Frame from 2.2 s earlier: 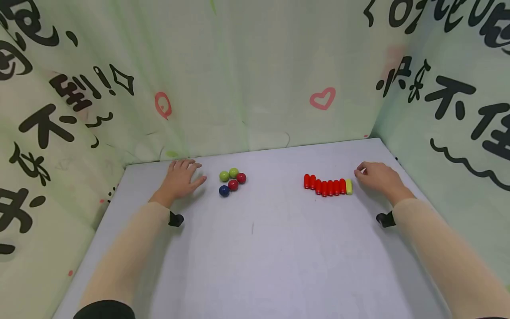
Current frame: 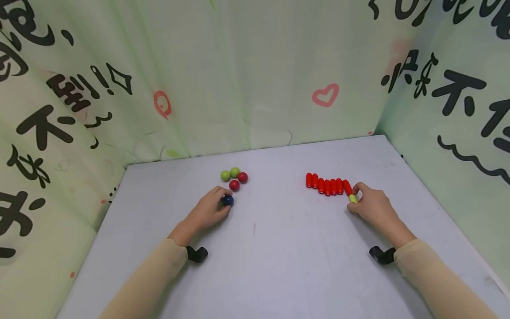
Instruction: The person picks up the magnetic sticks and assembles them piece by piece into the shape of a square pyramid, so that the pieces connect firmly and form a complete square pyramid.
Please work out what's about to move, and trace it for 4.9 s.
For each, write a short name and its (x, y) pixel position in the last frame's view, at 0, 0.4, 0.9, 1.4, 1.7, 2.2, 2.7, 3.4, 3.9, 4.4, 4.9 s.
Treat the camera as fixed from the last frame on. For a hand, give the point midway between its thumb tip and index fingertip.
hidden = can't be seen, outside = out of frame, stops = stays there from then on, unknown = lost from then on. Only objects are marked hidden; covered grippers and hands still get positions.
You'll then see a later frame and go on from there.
blue magnetic ball: (228, 201) (228, 202) (231, 206) (241, 214) (246, 217) (254, 218) (259, 219) (261, 216) (271, 210) (289, 214) (294, 215)
yellow-green magnetic stick: (353, 199) (354, 201) (337, 210) (312, 214) (296, 216) (280, 218) (275, 219) (271, 223) (268, 226) (274, 219) (279, 215)
red magnetic ball: (234, 184) (234, 184) (234, 184) (234, 184) (234, 184) (234, 184) (234, 184) (234, 184) (235, 186) (233, 188) (238, 197)
left hand: (238, 201) (238, 201) (242, 207) (249, 213) (256, 216) (262, 216) (266, 218) (255, 196) (244, 186) (242, 189) (246, 197)
right hand: (357, 200) (356, 203) (344, 212) (318, 215) (303, 217) (286, 218) (281, 219) (267, 213) (276, 208) (291, 213) (297, 216)

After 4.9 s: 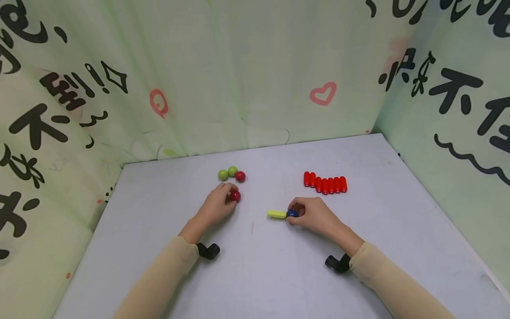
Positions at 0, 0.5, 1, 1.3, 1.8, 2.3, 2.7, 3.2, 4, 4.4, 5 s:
blue magnetic ball: (292, 214) (288, 213) (283, 212) (283, 212) (278, 225) (274, 228) (274, 227) (266, 231) stops
yellow-green magnetic stick: (277, 214) (272, 214) (268, 213) (268, 214) (264, 217) (263, 218) (265, 220) (262, 221) stops
red magnetic ball: (235, 196) (249, 209) (253, 211) (253, 212) (252, 209) (252, 210) (255, 207) (259, 203) stops
red magnetic stick: (307, 179) (307, 179) (307, 179) (307, 179) (307, 179) (302, 180) (294, 186) (284, 195) (275, 201) (273, 202) (269, 202)
left hand: (243, 196) (258, 208) (261, 211) (262, 211) (260, 210) (268, 212) (276, 224) (273, 227) stops
right hand: (294, 215) (290, 214) (285, 214) (285, 213) (302, 189) (310, 183) (301, 189) (293, 195) (283, 201) (281, 200) (279, 199)

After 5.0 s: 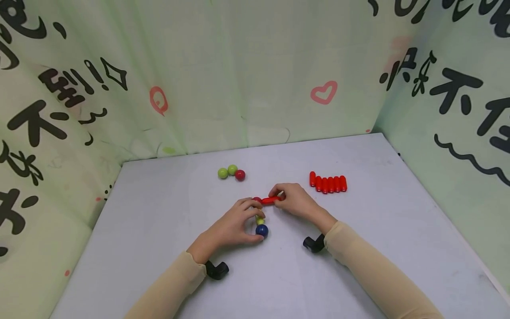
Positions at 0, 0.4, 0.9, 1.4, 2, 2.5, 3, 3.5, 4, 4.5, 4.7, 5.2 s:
blue magnetic ball: (261, 230) (254, 231) (251, 231) (247, 231) (248, 231) (250, 230) (251, 231) (251, 232) (252, 232) (256, 238) (260, 237) (273, 234)
yellow-green magnetic stick: (260, 220) (253, 220) (250, 220) (247, 220) (247, 221) (249, 220) (249, 221) (251, 220) (250, 219) (247, 225) (249, 226) (257, 229)
red magnetic ball: (257, 201) (250, 201) (247, 202) (244, 202) (244, 201) (246, 202) (247, 202) (247, 202) (248, 202) (246, 211) (245, 215) (243, 225)
red magnetic ball: (240, 175) (240, 175) (240, 175) (246, 178) (271, 189) (277, 198) (275, 198) (275, 199) (275, 199) (265, 199) (259, 197) (254, 198)
red magnetic stick: (269, 201) (264, 201) (261, 202) (258, 202) (258, 202) (260, 201) (261, 202) (261, 202) (263, 201) (256, 204) (252, 205) (249, 210)
red magnetic stick: (312, 179) (312, 179) (312, 179) (312, 179) (312, 179) (312, 179) (312, 179) (311, 179) (309, 179) (296, 189) (288, 192) (272, 196)
right hand: (279, 198) (276, 191) (262, 178) (258, 178) (272, 192) (278, 200) (275, 200) (299, 177) (313, 178) (301, 188) (293, 192) (276, 194)

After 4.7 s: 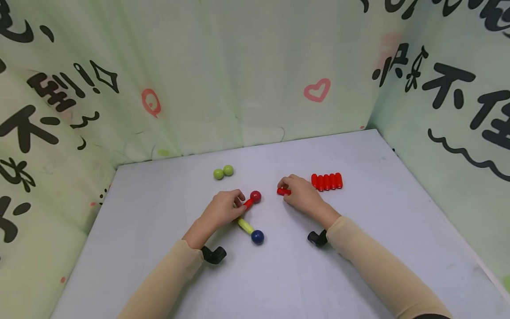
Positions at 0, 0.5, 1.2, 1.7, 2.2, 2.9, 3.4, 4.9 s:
blue magnetic ball: (257, 237) (270, 233) (275, 229) (276, 222) (278, 207) (276, 202) (274, 198) (272, 197)
yellow-green magnetic stick: (245, 226) (254, 229) (259, 229) (260, 227) (273, 220) (279, 216) (278, 211) (277, 207)
red magnetic ball: (242, 216) (240, 225) (243, 229) (246, 230) (269, 235) (282, 231) (283, 226) hidden
red magnetic ball: (255, 197) (250, 198) (245, 200) (240, 203) (241, 222) (249, 230) stops
green magnetic ball: (228, 170) (228, 170) (228, 170) (228, 170) (228, 170) (228, 170) (228, 170) (243, 196)
red magnetic stick: (248, 205) (245, 210) (244, 213) (243, 216) (254, 228) (265, 230) (267, 228) hidden
red magnetic stick: (284, 191) (267, 195) (258, 198) (253, 197) (245, 208) (251, 214) stops
left hand: (252, 205) (252, 204) (253, 203) (250, 204) (247, 214) (255, 216) (243, 189) (250, 194)
right hand: (289, 191) (273, 193) (271, 192) (281, 214) (284, 205) (281, 204) (279, 200) (253, 226)

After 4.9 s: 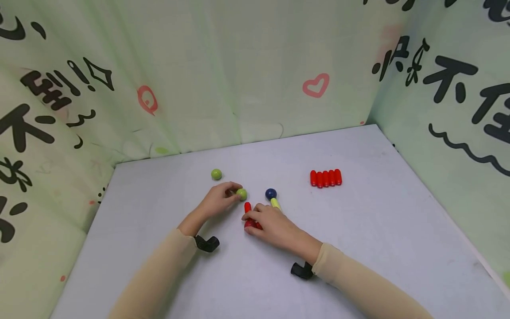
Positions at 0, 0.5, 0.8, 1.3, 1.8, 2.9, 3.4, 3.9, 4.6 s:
red magnetic stick: (313, 178) (313, 178) (313, 178) (313, 178) (311, 176) (255, 187) (258, 193) (260, 197) (261, 198)
left hand: (248, 192) (254, 195) stops
right hand: (251, 224) (251, 223) (252, 221) (289, 183) (316, 179) (263, 184) (262, 191) (264, 195) (270, 189)

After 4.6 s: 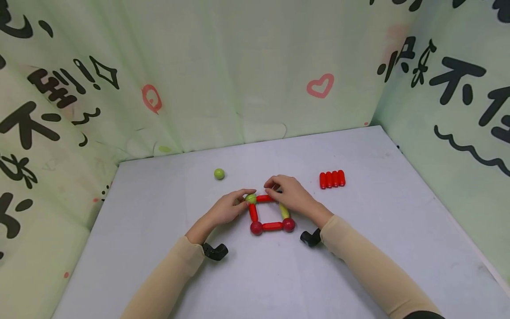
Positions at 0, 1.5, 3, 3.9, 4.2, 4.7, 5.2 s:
blue magnetic ball: hidden (251, 197) (248, 199) (249, 200) (248, 200) (243, 202) (242, 203)
yellow-green magnetic stick: (284, 211) (265, 198) (263, 199) (263, 199) (262, 198) (257, 196) (257, 196)
red magnetic ball: (288, 224) (280, 198) (277, 199) (277, 198) (276, 197) (269, 191) (269, 192)
red magnetic ball: (256, 228) (275, 227) (283, 228) (283, 228) (284, 225) (283, 217) (284, 215)
green magnetic ball: (251, 198) (244, 224) (250, 227) (251, 229) (252, 229) stops
red magnetic stick: (273, 226) (278, 213) (280, 213) (280, 212) (280, 210) (275, 203) (275, 203)
red magnetic stick: (253, 213) (259, 225) (267, 228) (267, 229) (268, 227) (269, 222) (269, 222)
red magnetic stick: (265, 198) (248, 210) stops
red magnetic stick: (323, 181) (308, 187) (282, 191) (276, 187) (276, 185) (267, 181) (266, 180)
red magnetic stick: (329, 180) (329, 180) (329, 180) (329, 180) (329, 180) (311, 188) (294, 195)
left hand: (259, 197) (259, 213) (262, 213) (258, 213) stops
right hand: (273, 189) (314, 186) (287, 192) (282, 187) (293, 179) (325, 186) (299, 191)

